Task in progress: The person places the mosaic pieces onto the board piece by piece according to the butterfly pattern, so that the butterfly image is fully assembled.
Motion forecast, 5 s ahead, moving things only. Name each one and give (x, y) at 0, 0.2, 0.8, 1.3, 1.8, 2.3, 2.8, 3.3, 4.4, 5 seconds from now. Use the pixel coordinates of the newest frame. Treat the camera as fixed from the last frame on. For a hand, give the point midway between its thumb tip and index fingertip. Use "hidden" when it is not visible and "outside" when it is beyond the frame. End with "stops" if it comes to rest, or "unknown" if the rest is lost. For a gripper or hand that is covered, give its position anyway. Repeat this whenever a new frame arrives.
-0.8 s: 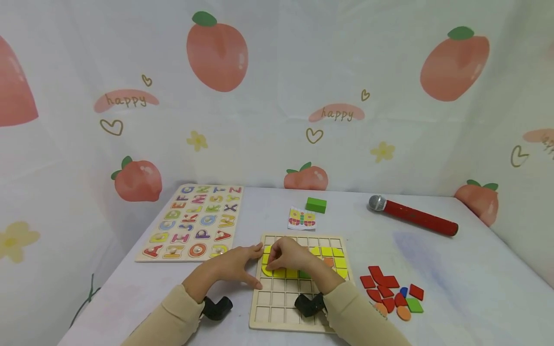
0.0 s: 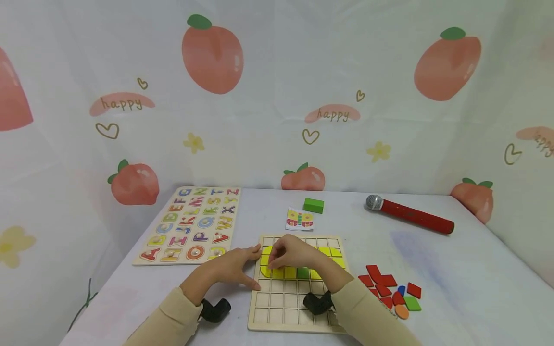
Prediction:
red quarter-circle tile: hidden hidden (369, 316) (369, 316) (369, 316) (368, 305) (347, 282) (344, 284) stops
right hand: (267, 269) (283, 263) (331, 274) (360, 300) (368, 318) (364, 305) (346, 284) (342, 286) (353, 282) (384, 275)

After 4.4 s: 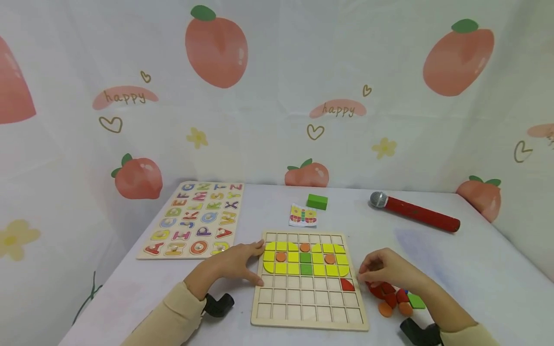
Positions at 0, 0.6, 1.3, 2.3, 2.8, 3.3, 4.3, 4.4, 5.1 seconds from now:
red square tile: hidden (392, 278) (395, 278) (340, 273) (334, 284) stops
right hand: (356, 279) (388, 273) (393, 277) (337, 270) (331, 281) (331, 282) (366, 278) stops

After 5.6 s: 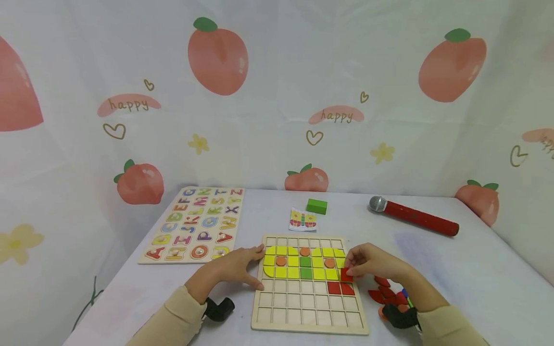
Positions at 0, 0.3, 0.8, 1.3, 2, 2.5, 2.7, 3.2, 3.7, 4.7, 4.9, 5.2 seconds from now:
red square tile: (346, 275) (333, 275) (323, 281) (321, 286) stops
green square tile: (416, 305) (416, 305) (416, 305) (416, 305) (416, 305) (416, 305) (416, 305) (416, 305) (416, 304) (346, 277) (330, 276) (315, 277)
right hand: (343, 273) (330, 273) (320, 279) (317, 284) (333, 281) (381, 289) (397, 294) (415, 308) (416, 305) (341, 274) (326, 273) (313, 274)

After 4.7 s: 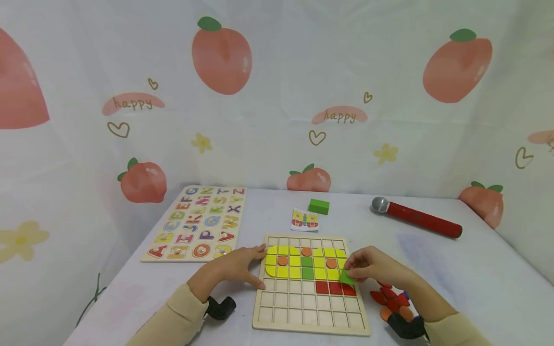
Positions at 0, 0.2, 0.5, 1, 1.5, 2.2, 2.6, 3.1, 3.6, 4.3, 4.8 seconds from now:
green square tile: (347, 278) (331, 276) (316, 277) (308, 286) stops
red square tile: (419, 293) (419, 293) (419, 293) (419, 293) (419, 293) (419, 293) (419, 293) (419, 293) (420, 292) (390, 269) (342, 258)
right hand: (342, 275) (327, 273) (315, 274) (306, 284) (307, 285) (361, 273) (402, 283) (421, 294) (420, 292) (391, 268) (341, 256)

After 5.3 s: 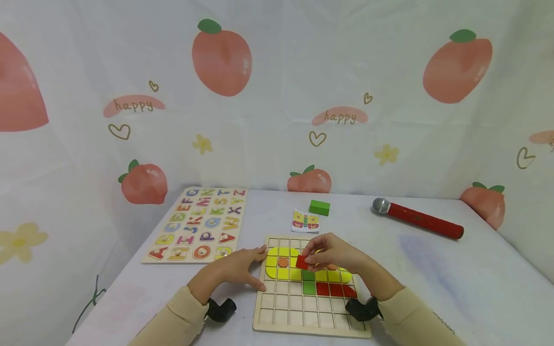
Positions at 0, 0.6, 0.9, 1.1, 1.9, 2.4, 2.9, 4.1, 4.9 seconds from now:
red square tile: (303, 262) (295, 282) (296, 287) stops
red square tile: (380, 274) (380, 274) (380, 274) (380, 274) (380, 274) (380, 274) (380, 274) (359, 268) (296, 272)
right hand: (302, 262) (294, 281) (295, 286) (295, 285) (323, 272) (357, 264) (377, 273) (356, 267) (294, 272)

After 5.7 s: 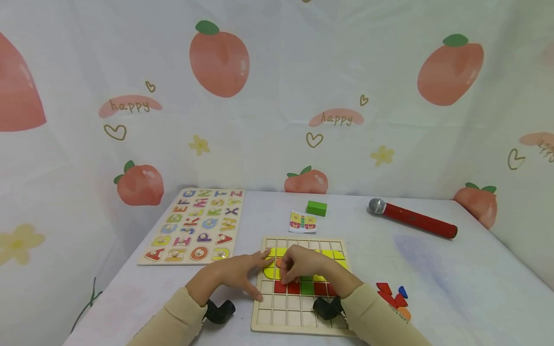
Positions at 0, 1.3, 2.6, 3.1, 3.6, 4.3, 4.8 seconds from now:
red quarter-circle tile: (375, 298) (375, 298) (374, 297) (342, 277) (296, 273) (268, 286) (267, 287)
right hand: (279, 284) (350, 284) (369, 299) (334, 278) (292, 274) (264, 283) (265, 286)

